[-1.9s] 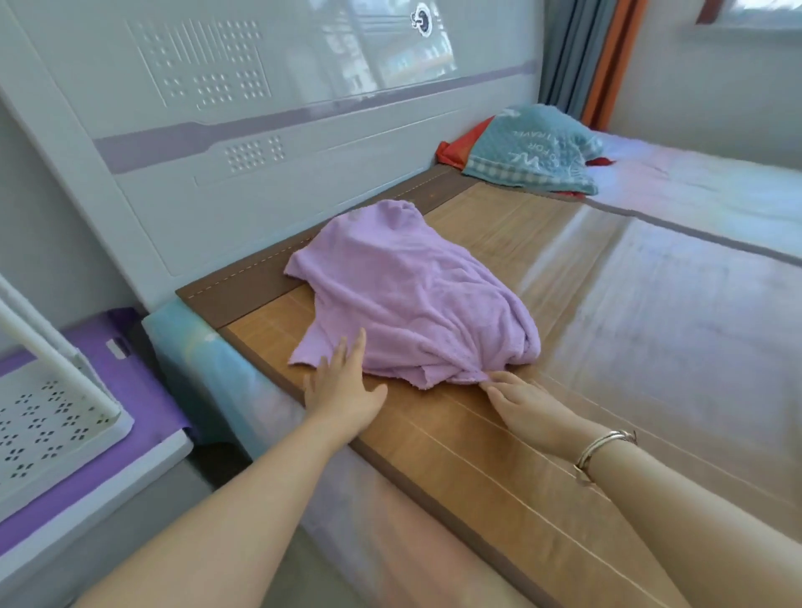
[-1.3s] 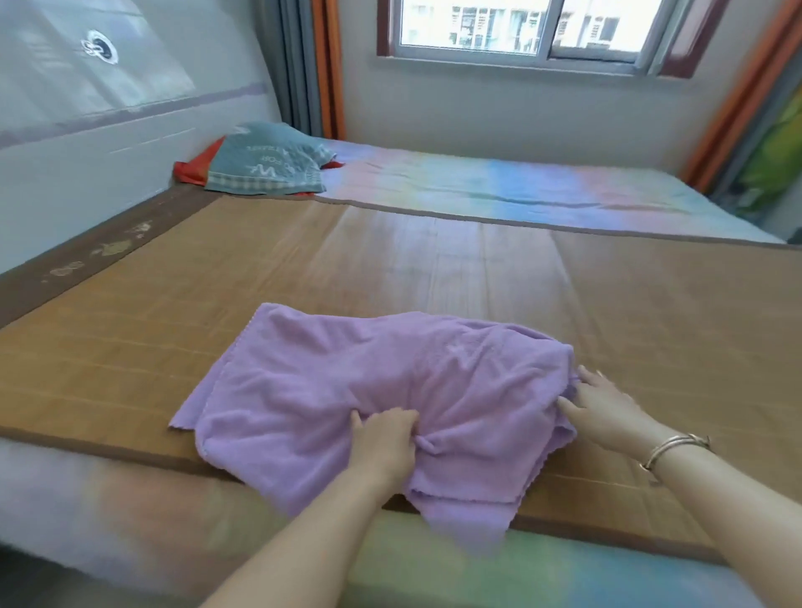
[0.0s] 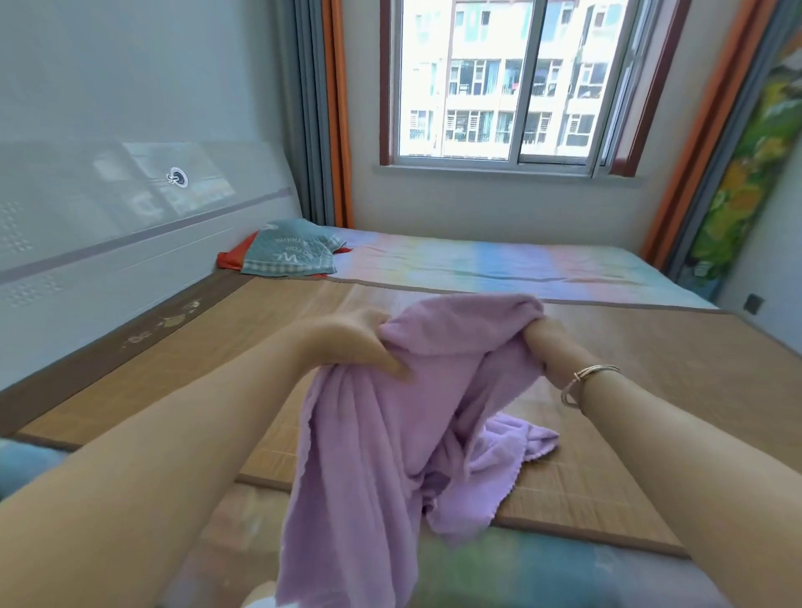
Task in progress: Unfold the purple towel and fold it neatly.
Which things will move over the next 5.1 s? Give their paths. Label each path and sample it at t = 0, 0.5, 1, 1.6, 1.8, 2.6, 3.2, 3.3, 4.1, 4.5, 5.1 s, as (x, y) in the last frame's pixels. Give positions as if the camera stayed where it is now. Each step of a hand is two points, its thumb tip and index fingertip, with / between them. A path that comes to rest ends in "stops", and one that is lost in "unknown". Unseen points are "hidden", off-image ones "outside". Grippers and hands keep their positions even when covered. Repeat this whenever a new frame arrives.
purple towel: (414, 426) (420, 409) (434, 257) (398, 293) (391, 371) (375, 398) (383, 400) (384, 402) (338, 402) (344, 409) (362, 402)
left hand: (412, 380)/(411, 358) (320, 309)/(315, 312) (355, 198)/(359, 190) (302, 319)/(302, 312) (260, 437)/(268, 425) (323, 437)/(344, 410) (432, 407)/(426, 394) (425, 394)/(419, 393) (405, 408)/(399, 382) (380, 412)/(384, 414) (413, 402)/(424, 375)
right hand: (515, 325)/(505, 327) (544, 336)/(546, 341) (511, 193)/(503, 187) (491, 336)/(483, 332) (473, 416)/(476, 412) (490, 466)/(500, 443) (536, 401)/(534, 401) (525, 385)/(523, 390) (430, 416)/(438, 424) (430, 403)/(440, 408) (511, 370)/(514, 380)

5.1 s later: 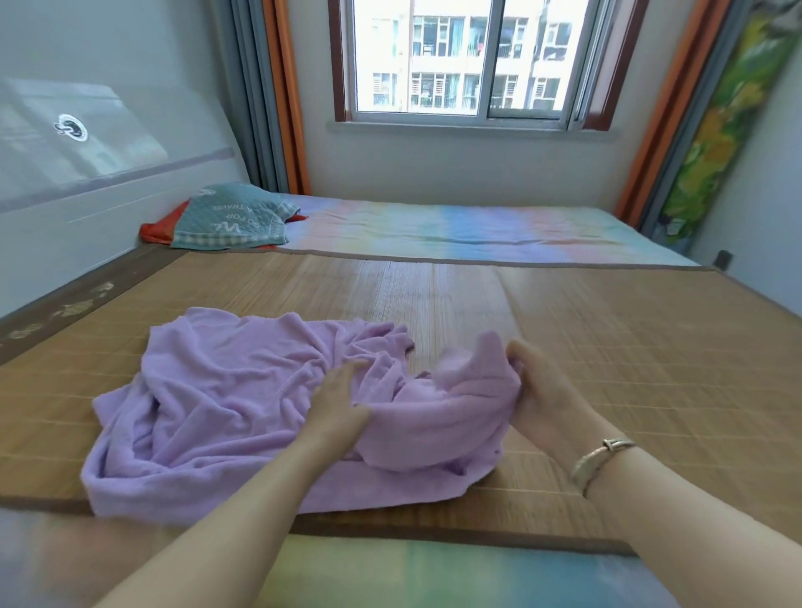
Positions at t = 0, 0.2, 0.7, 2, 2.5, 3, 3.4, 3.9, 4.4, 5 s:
purple towel: (288, 414) (297, 422) (346, 428) (519, 395) (725, 393) outside (732, 399) (640, 375) (630, 393) (642, 361)
left hand: (369, 401)/(382, 364) (444, 416)/(477, 382) (500, 362)/(490, 375) (561, 310)/(564, 320) (742, 324)/(744, 331) outside (695, 334)/(700, 325) (613, 326)/(615, 326) (619, 330)/(606, 337) (646, 307)/(667, 310)
right hand: (497, 354)/(503, 370) (493, 343)/(501, 374) (597, 368)/(569, 339) (626, 341)/(613, 334) outside outside outside (692, 334)/(689, 331) (677, 352)/(679, 351) (667, 337)/(657, 324)

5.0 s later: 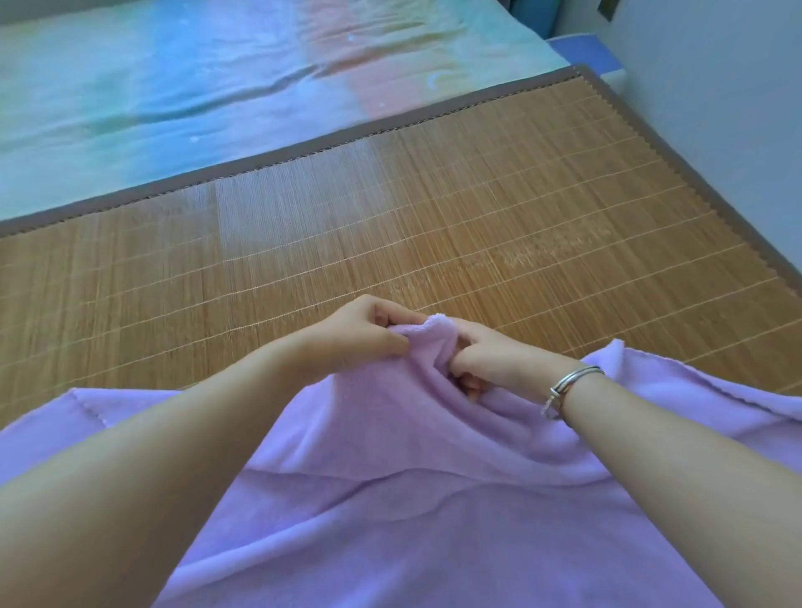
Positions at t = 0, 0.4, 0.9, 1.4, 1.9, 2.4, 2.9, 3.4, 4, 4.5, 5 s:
purple towel: (388, 501) (443, 387) (488, 335) (383, 426) (383, 426) outside (11, 517) outside outside outside outside
left hand: (404, 343)/(443, 342) (410, 194)/(435, 201) (437, 200)/(429, 146) (276, 350)/(281, 306) outside outside outside outside outside outside outside
right hand: (456, 373)/(433, 362) (570, 221)/(566, 222) (554, 174)/(585, 111) (390, 311)/(376, 293) outside outside outside outside outside outside outside

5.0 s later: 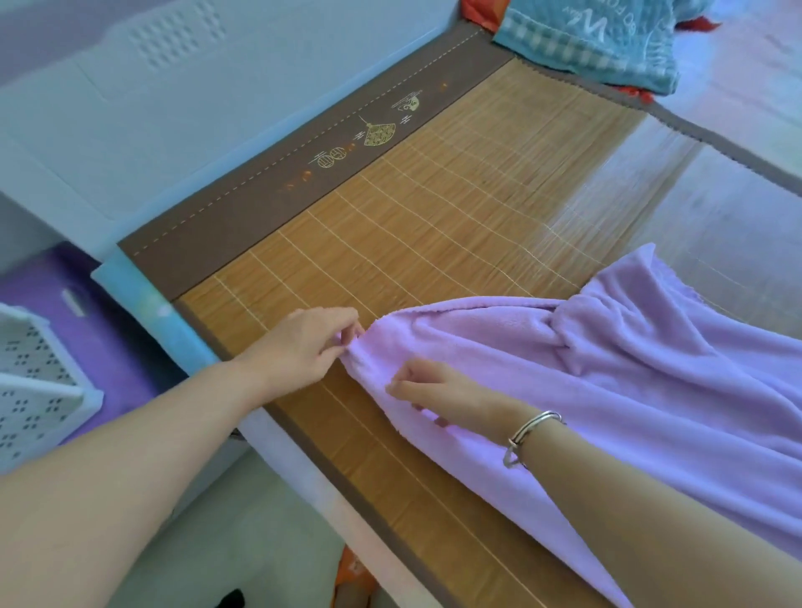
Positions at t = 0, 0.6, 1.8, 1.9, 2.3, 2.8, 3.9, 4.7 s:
purple towel: (614, 407) (590, 439) (714, 472) (682, 431) (630, 352) (562, 468) (562, 468) outside
left hand: (327, 354)/(336, 360) (412, 320)/(421, 312) (650, 309)/(644, 321) (612, 255)/(615, 269) (526, 204)/(528, 171) (742, 328)/(754, 305) outside outside
right hand: (390, 396)/(393, 406) (554, 293)/(538, 271) (717, 305)/(720, 329) (712, 247)/(707, 275) (630, 236)/(635, 192) outside outside outside

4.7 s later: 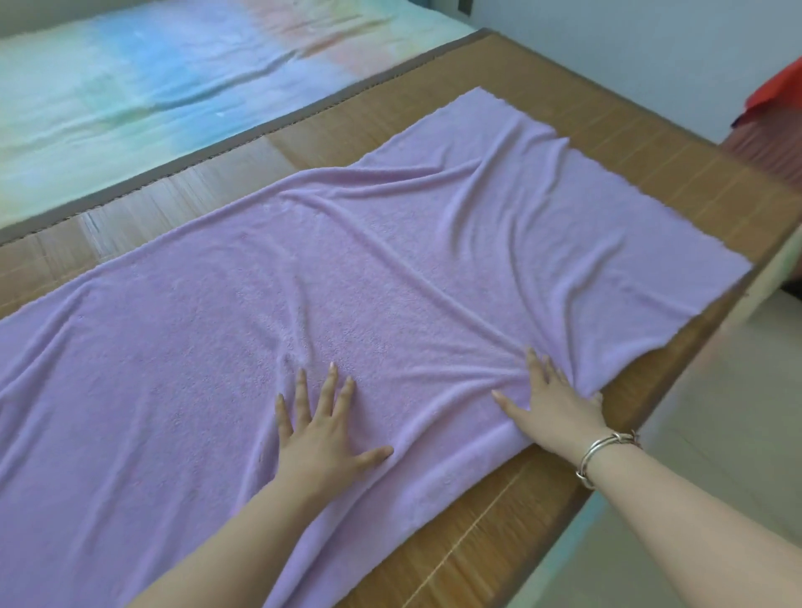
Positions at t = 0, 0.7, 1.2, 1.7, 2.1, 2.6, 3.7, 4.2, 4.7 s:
purple towel: (313, 338) (486, 239) (530, 219) (558, 235) (350, 252) outside outside outside outside
left hand: (393, 445)/(349, 368) (573, 215)/(557, 191) (633, 169)/(597, 154) (563, 45)/(572, 38) outside unknown
right hand: (496, 388)/(531, 343) (649, 223)/(660, 207) (648, 201)/(658, 200) (666, 60)/(667, 96) outside unknown

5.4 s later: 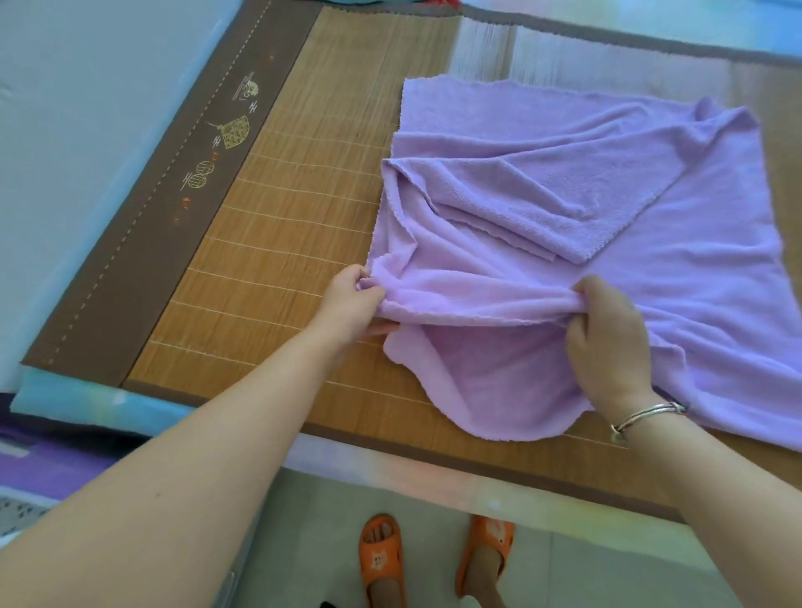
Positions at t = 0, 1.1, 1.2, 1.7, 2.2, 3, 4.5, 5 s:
purple towel: (583, 263) (560, 261) (553, 262) (508, 274) (495, 270) (552, 269) (572, 263) (562, 219)
left hand: (373, 295)/(375, 292) (414, 335)/(402, 332) (397, 333)/(374, 342) (341, 365)/(329, 369) (315, 358)/(317, 386) (338, 339)/(339, 314) (450, 264)/(463, 234) (469, 189)/(471, 188)
right hand: (587, 321)/(578, 308) (429, 330)/(424, 340) (459, 313)/(444, 322) (398, 323)/(396, 350) (360, 388)/(370, 389) (550, 373)/(527, 334) (541, 274)/(539, 250) (536, 166)/(524, 154)

